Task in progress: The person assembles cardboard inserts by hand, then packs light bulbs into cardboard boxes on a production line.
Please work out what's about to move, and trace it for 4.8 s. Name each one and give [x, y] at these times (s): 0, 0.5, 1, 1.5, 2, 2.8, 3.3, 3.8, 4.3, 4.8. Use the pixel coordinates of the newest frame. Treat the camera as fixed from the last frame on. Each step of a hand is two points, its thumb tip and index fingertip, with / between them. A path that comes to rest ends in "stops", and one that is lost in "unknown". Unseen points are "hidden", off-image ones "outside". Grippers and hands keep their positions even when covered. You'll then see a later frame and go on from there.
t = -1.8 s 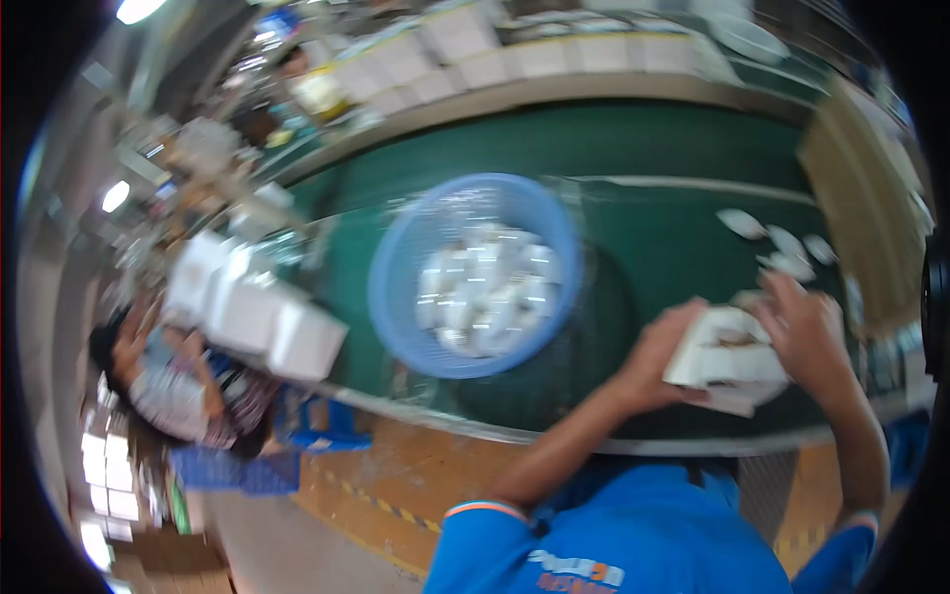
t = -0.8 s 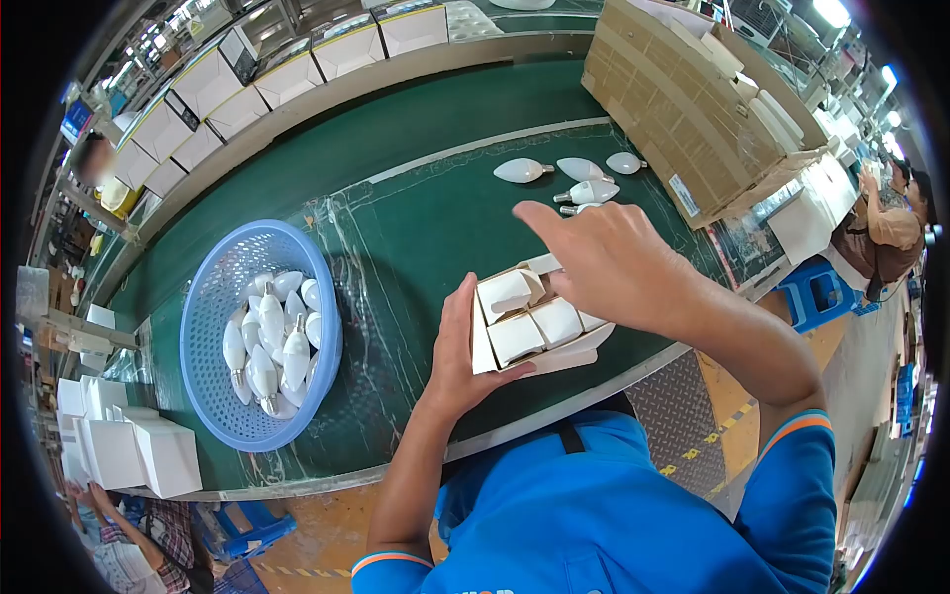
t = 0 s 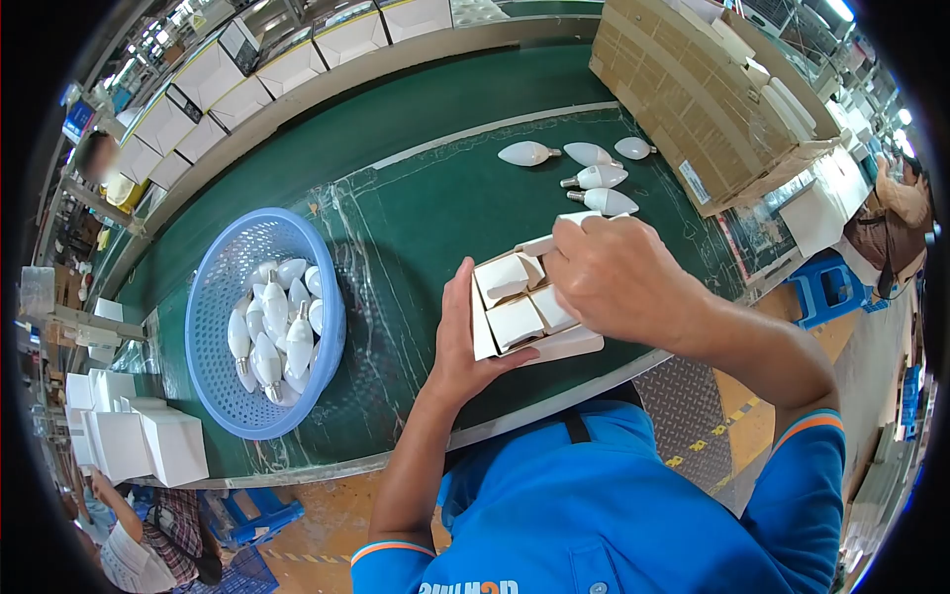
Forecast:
right hand: [562, 281]/[573, 271] [520, 298]/[546, 270] [501, 290]/[541, 262] [532, 267]/[543, 258] [545, 285]/[558, 270] [490, 346]/[519, 312] [613, 313]/[604, 277] [610, 301]/[603, 274] [591, 306]/[573, 276] [579, 323]/[558, 288]

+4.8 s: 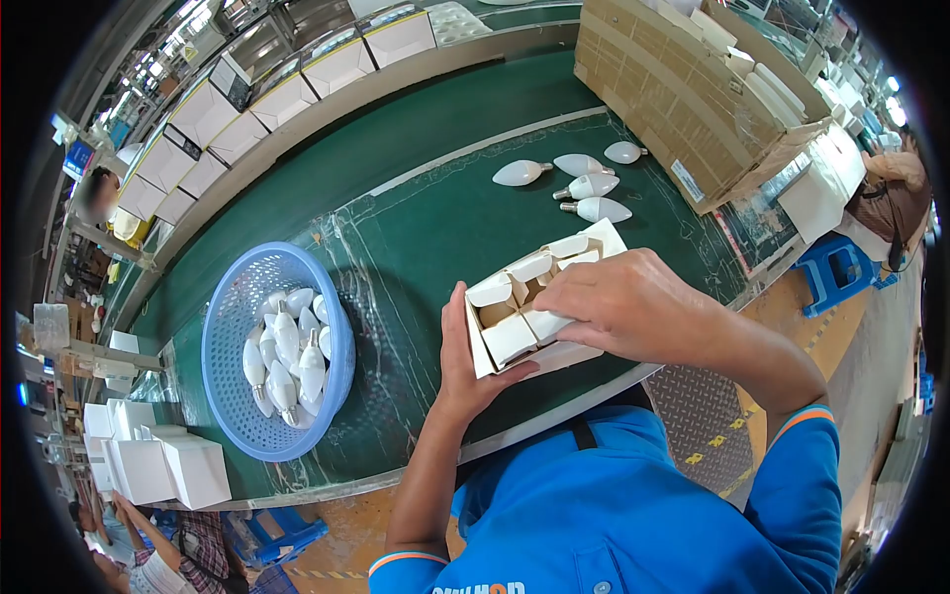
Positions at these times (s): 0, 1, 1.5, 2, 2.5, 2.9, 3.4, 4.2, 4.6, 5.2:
right hand: [571, 337]/[548, 305] [590, 309]/[565, 305] [594, 317]/[592, 306] [574, 337]/[591, 326] [530, 366]/[560, 339] [536, 346]/[551, 328] [547, 318]/[544, 297] [526, 329]/[521, 311] [517, 345]/[512, 314] [535, 353]/[536, 317]

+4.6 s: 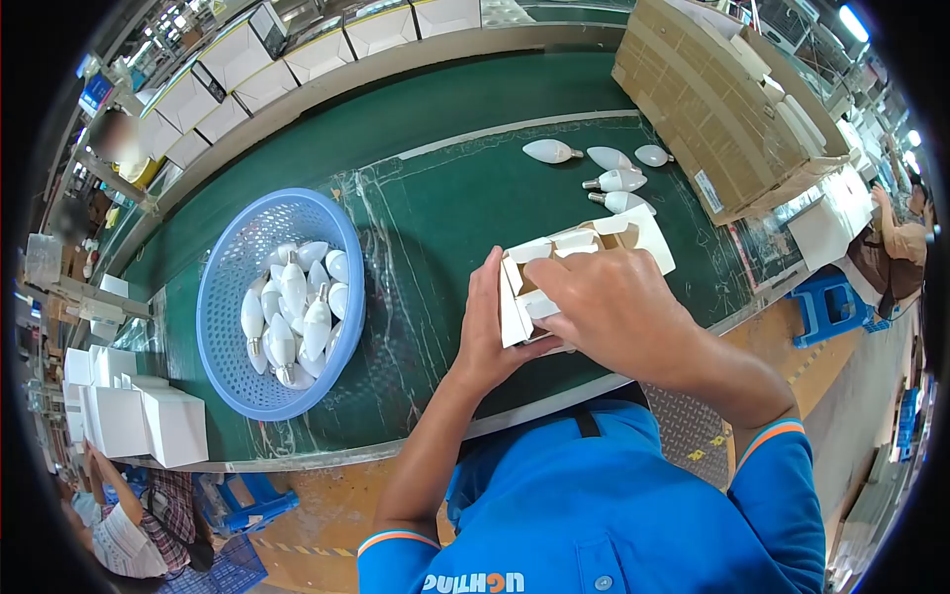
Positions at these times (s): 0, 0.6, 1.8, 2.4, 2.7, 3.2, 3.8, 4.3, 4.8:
right hand: [552, 316]/[553, 283] [573, 323]/[579, 287] [621, 256]/[615, 245] [612, 272]/[596, 258] [612, 270]/[608, 259] [597, 263]/[585, 255] [644, 335]/[617, 312] [622, 337]/[618, 296] [628, 335]/[623, 297]

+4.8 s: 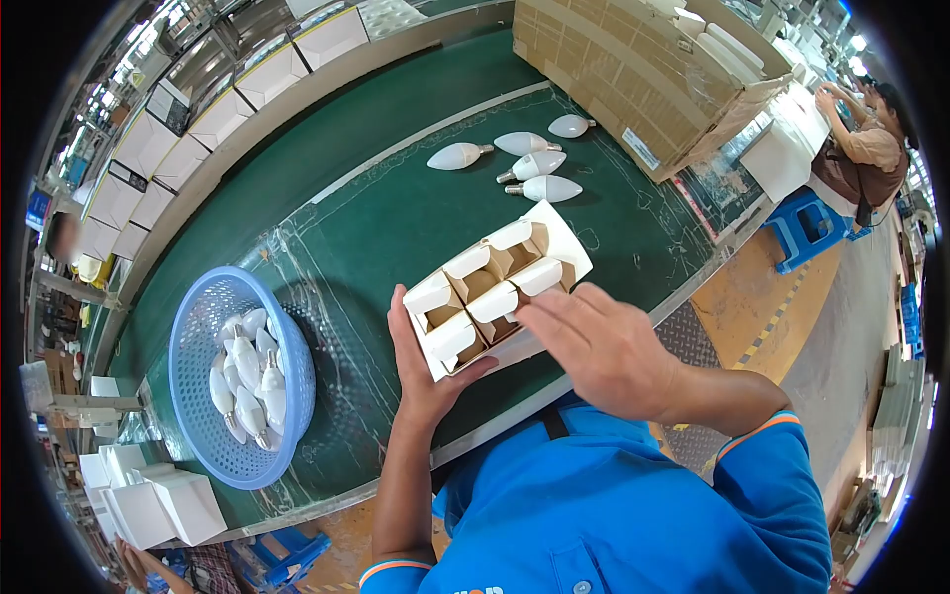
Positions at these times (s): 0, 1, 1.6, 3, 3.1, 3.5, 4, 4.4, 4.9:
left hand: [493, 360]/[395, 287] [495, 361]/[400, 286] [496, 360]/[401, 287] [492, 359]/[394, 287] [493, 360]/[393, 288] [506, 361]/[426, 288] [494, 366]/[405, 281] stops
right hand: [554, 347]/[536, 310] [551, 342]/[521, 307] [526, 371]/[505, 334] [533, 260]/[527, 251] [537, 258]/[532, 251] [517, 259]/[512, 244] [510, 222]/[493, 225] [477, 201]/[486, 208] [482, 236]/[484, 250]

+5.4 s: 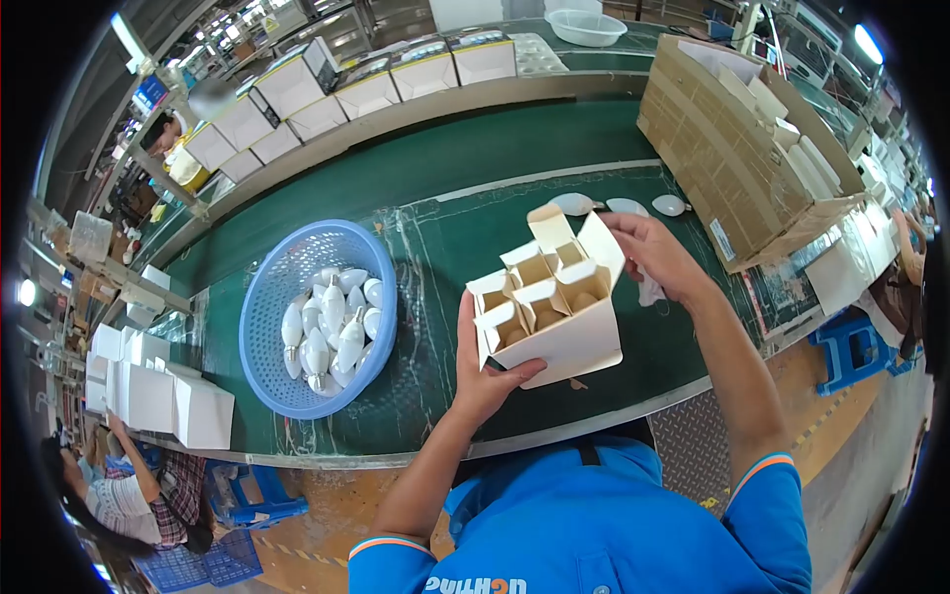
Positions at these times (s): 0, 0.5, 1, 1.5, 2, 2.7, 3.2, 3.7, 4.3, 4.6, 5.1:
white cardboard box with dividers: [549, 309] [459, 282] [417, 280] [410, 207] [347, 246] [341, 270] [258, 205] [251, 220] [231, 214] [239, 219] [214, 234]
small white cloth: [649, 287] [562, 369] [498, 359] [487, 288] [459, 302] [447, 307] hidden hidden hidden hidden hidden
left hand: [546, 366]/[471, 291] [471, 337]/[408, 311] [438, 332]/[384, 321] [376, 356]/[330, 320] [282, 320]/[266, 292] [266, 289]/[247, 256] [259, 255]/[229, 228] [283, 269]/[255, 242] [250, 272]/[237, 253] [261, 274]/[250, 253] [229, 278]/[213, 255]
right hand: [605, 233]/[588, 223] [530, 354]/[510, 288] [445, 323]/[455, 277] [431, 258]/[443, 214] [404, 291]/[414, 226] [382, 302]/[391, 238] [270, 225]/[252, 126] [269, 230]/[213, 150] [264, 226]/[197, 150] [251, 235]/[200, 136] [271, 210]/[188, 135]

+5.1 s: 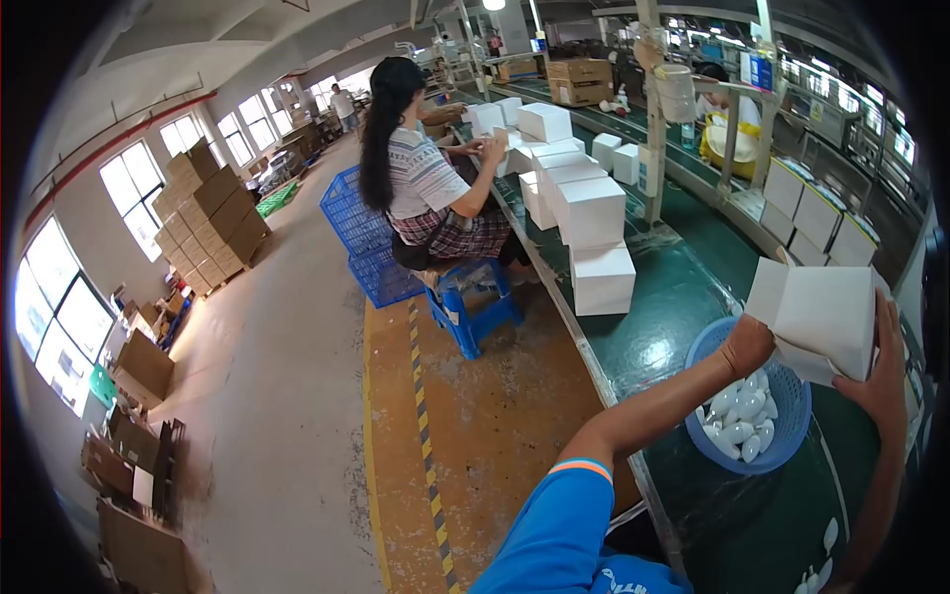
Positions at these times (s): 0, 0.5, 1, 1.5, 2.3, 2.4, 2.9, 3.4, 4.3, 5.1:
white cardboard box with dividers: [819, 319] [830, 340] [825, 315] [826, 322] [835, 353] [831, 358] [826, 376] [826, 389] [833, 405] [825, 408]
small white cloth: hidden hidden hidden hidden [874, 408] [866, 415] [844, 441] [833, 454] [827, 471] [820, 470]
left hand: [782, 329]/[793, 307] [791, 339]/[802, 318] [782, 328]/[790, 307] [782, 339]/[791, 315] [794, 357]/[796, 312] [793, 354]/[789, 305] [788, 373]/[783, 336] [787, 418]/[797, 385] [786, 411]/[798, 393] [781, 419]/[795, 388]
right hand: [849, 379]/[880, 290] [853, 393]/[891, 310] [843, 377]/[872, 285] [849, 373]/[868, 287] [853, 381]/[859, 337] [849, 385]/[852, 348] [841, 399]/[838, 378] [838, 414]/[839, 395] [840, 429]/[837, 414] [833, 431]/[832, 415]

